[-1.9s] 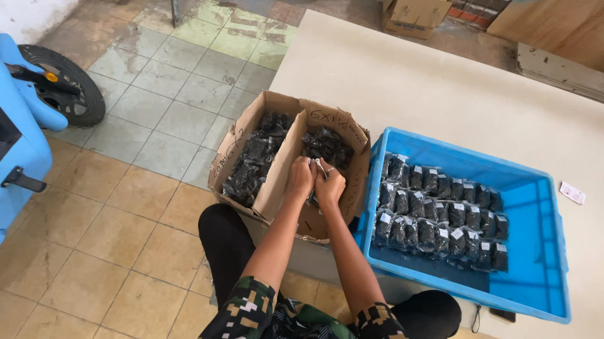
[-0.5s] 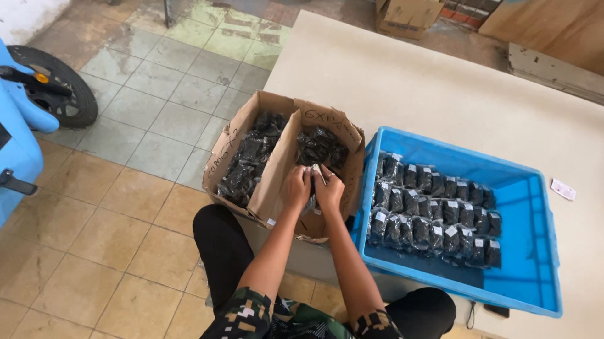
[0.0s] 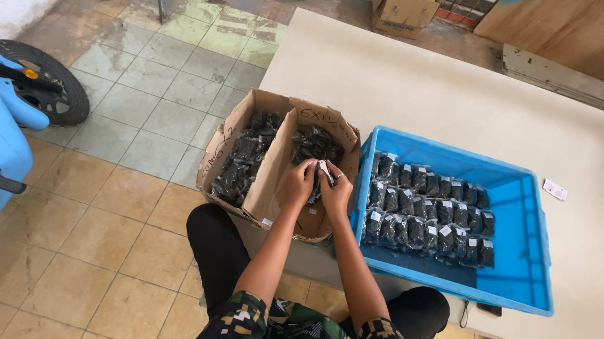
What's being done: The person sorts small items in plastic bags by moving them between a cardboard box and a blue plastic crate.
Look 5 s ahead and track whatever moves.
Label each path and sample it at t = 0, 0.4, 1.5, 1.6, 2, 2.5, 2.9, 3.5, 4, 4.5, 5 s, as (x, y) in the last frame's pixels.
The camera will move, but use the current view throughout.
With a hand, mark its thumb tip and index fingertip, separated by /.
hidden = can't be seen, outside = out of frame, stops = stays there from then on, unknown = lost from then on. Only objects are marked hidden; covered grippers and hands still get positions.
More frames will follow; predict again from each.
metal stapler with blue trim: (327, 173) (330, 173) (319, 171) (316, 173) (347, 164) (336, 179) (327, 190) (314, 207) stops
left hand: (317, 163)/(323, 164) (320, 164)/(321, 167) (312, 171)/(308, 180) (309, 170)/(306, 179) (316, 187)/(314, 189) (321, 170)/(322, 170) (324, 173)/(324, 167) (325, 183)/(319, 158) (326, 204)/(324, 183) (325, 207)/(319, 192) (320, 210)/(321, 191)
right hand: (321, 177)/(329, 165) (326, 173)/(331, 164) (312, 174)/(318, 166) (310, 173)/(315, 165) (343, 159)/(348, 156) (306, 200)/(319, 192) (318, 180)/(319, 176) (325, 179)/(327, 175) (319, 194)/(326, 182) (320, 198)/(331, 198) (327, 210)/(327, 201)

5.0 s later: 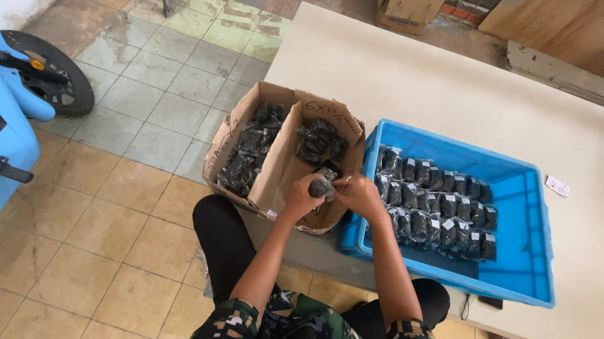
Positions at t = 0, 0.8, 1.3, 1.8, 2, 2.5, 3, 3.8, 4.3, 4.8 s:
clear bag of black screws: (320, 188) (313, 182) (310, 178) (311, 173) (311, 173) (309, 176) (311, 186) (312, 196) (312, 199) (315, 201)
small white paper label: hidden hidden hidden hidden hidden (328, 171) (336, 172) (320, 190) hidden hidden
left hand: (326, 201)/(327, 182) (317, 190)/(312, 175) (315, 188)/(308, 175) (316, 185)/(309, 170) (315, 184)/(310, 170) (316, 188)/(308, 173) (318, 200)/(313, 185) (317, 204)/(314, 189) (319, 209)/(320, 194) (323, 210)/(322, 194)
right hand: (333, 201)/(333, 192) (319, 192)/(324, 181) (315, 179)/(323, 180) (304, 173)/(308, 177) (306, 177)/(308, 184) (326, 170)/(330, 162) (335, 177)/(340, 167) (320, 195)/(321, 191) (322, 203)/(325, 207) (321, 209)/(321, 205)

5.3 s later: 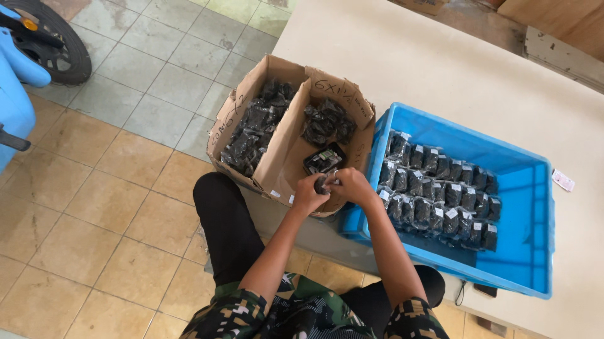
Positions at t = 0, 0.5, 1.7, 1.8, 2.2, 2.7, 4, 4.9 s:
clear bag of black screws: (323, 185) (327, 163) (324, 168) (327, 170) (323, 175) stops
left hand: (331, 196)/(331, 180) (335, 178)/(332, 161) (335, 175)/(329, 162) (334, 168)/(332, 163) (329, 160)/(327, 167) (329, 164)/(326, 174) (331, 165)/(329, 168) (329, 161)/(330, 161)
right hand: (324, 195)/(330, 192) (323, 172)/(328, 166) (339, 169)/(336, 166) (338, 170)/(336, 166) (335, 167)/(337, 162) (335, 174)/(334, 169) (332, 172)/(332, 174) (331, 169)/(331, 167)

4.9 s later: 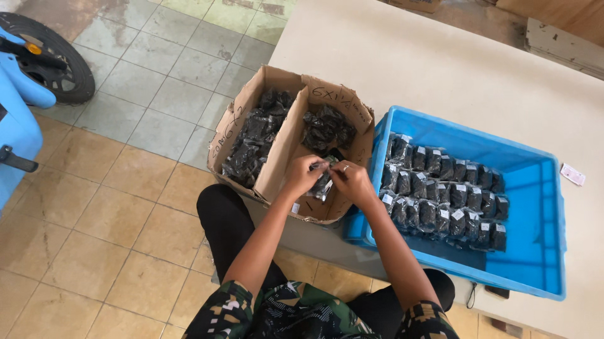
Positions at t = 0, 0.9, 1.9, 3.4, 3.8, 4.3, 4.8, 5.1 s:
clear bag of black screws: (321, 183) (317, 172) (320, 160) (328, 183) (332, 186) (334, 190) stops
metal stapler with blue trim: hidden hidden (340, 179) (360, 179) (368, 182) (369, 185) stops
left hand: (328, 170)/(329, 170) (317, 155)/(319, 154) (322, 151)/(322, 151) (336, 177)/(335, 172) (340, 184)/(341, 178) (336, 183)/(340, 184) (341, 186)/(345, 189) (343, 185)/(346, 188)
right hand: (331, 177)/(331, 175) (335, 179)/(333, 185) (351, 165)/(343, 170) (342, 177)/(354, 182) (346, 180)/(360, 184) (346, 181)/(363, 188) (413, 185)/(390, 186) (407, 187)/(381, 192)

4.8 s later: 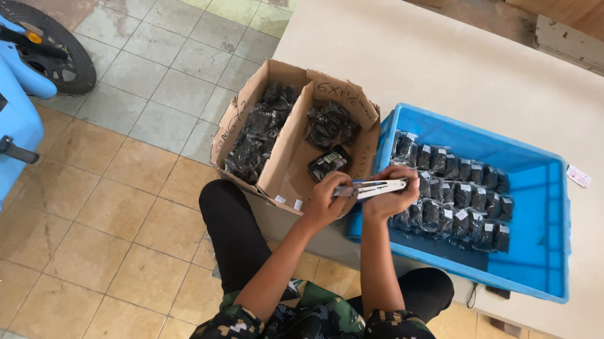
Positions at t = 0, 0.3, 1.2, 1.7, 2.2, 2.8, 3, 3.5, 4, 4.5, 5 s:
clear bag of black screws: (343, 193) (346, 190) (353, 163) (355, 155) (357, 155) (356, 166) (357, 165) (348, 170) (344, 180) (350, 182) (346, 179)
metal stapler with blue trim: (379, 187) (375, 190) (377, 151) (377, 132) (378, 138) (380, 145) (378, 144) (371, 143) (367, 153) (372, 156) (373, 154)
left hand: (349, 187)/(353, 190) (351, 186)/(354, 189) (356, 149)/(360, 158) (359, 135)/(365, 137) (359, 140)/(360, 152) (379, 166)/(371, 154) (378, 166)/(374, 154) (368, 165)/(361, 154) (368, 182)/(356, 163) (373, 183)/(358, 182) (363, 176)/(359, 167)
right hand: (422, 187)/(399, 187) (416, 189)/(388, 193) (415, 139)/(383, 147) (413, 113)/(381, 128) (413, 115)/(387, 130) (419, 122)/(386, 139) (416, 121)/(384, 137) (403, 120)/(377, 134) (408, 130)/(374, 149) (403, 131)/(371, 152) (408, 135)/(375, 152)

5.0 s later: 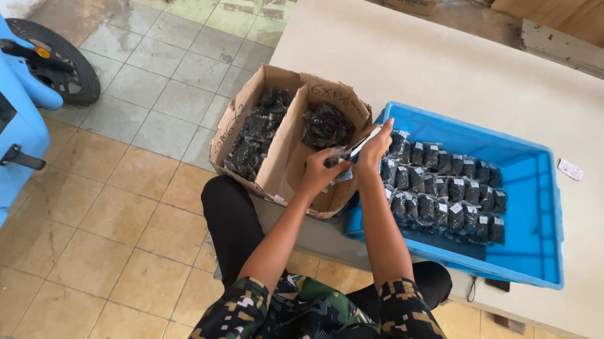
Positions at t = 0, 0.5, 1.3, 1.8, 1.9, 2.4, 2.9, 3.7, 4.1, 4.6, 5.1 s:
metal stapler with blue trim: (363, 142) (365, 142) (364, 147) (372, 144) (369, 146) (367, 149) (365, 147) (356, 154) (352, 157) (347, 160) (347, 160)
left hand: (354, 162)/(350, 154) (351, 157)/(350, 151) (363, 160)/(351, 163) (351, 145)/(358, 144) (352, 145)/(357, 147) (365, 163)/(349, 168) (365, 168)/(353, 161) (352, 172)/(344, 167) (354, 172)/(345, 169) (348, 176)/(344, 173) (350, 176)/(339, 165)
right hand: (394, 122)/(365, 141) (393, 120)/(365, 135) (393, 124)/(364, 143) (403, 128)/(370, 138) (402, 131)/(371, 140) (397, 132)/(370, 146) (396, 125)/(366, 143) (366, 135)/(361, 147) (361, 138)/(356, 148) (354, 145)/(352, 151) (355, 146)/(353, 151)

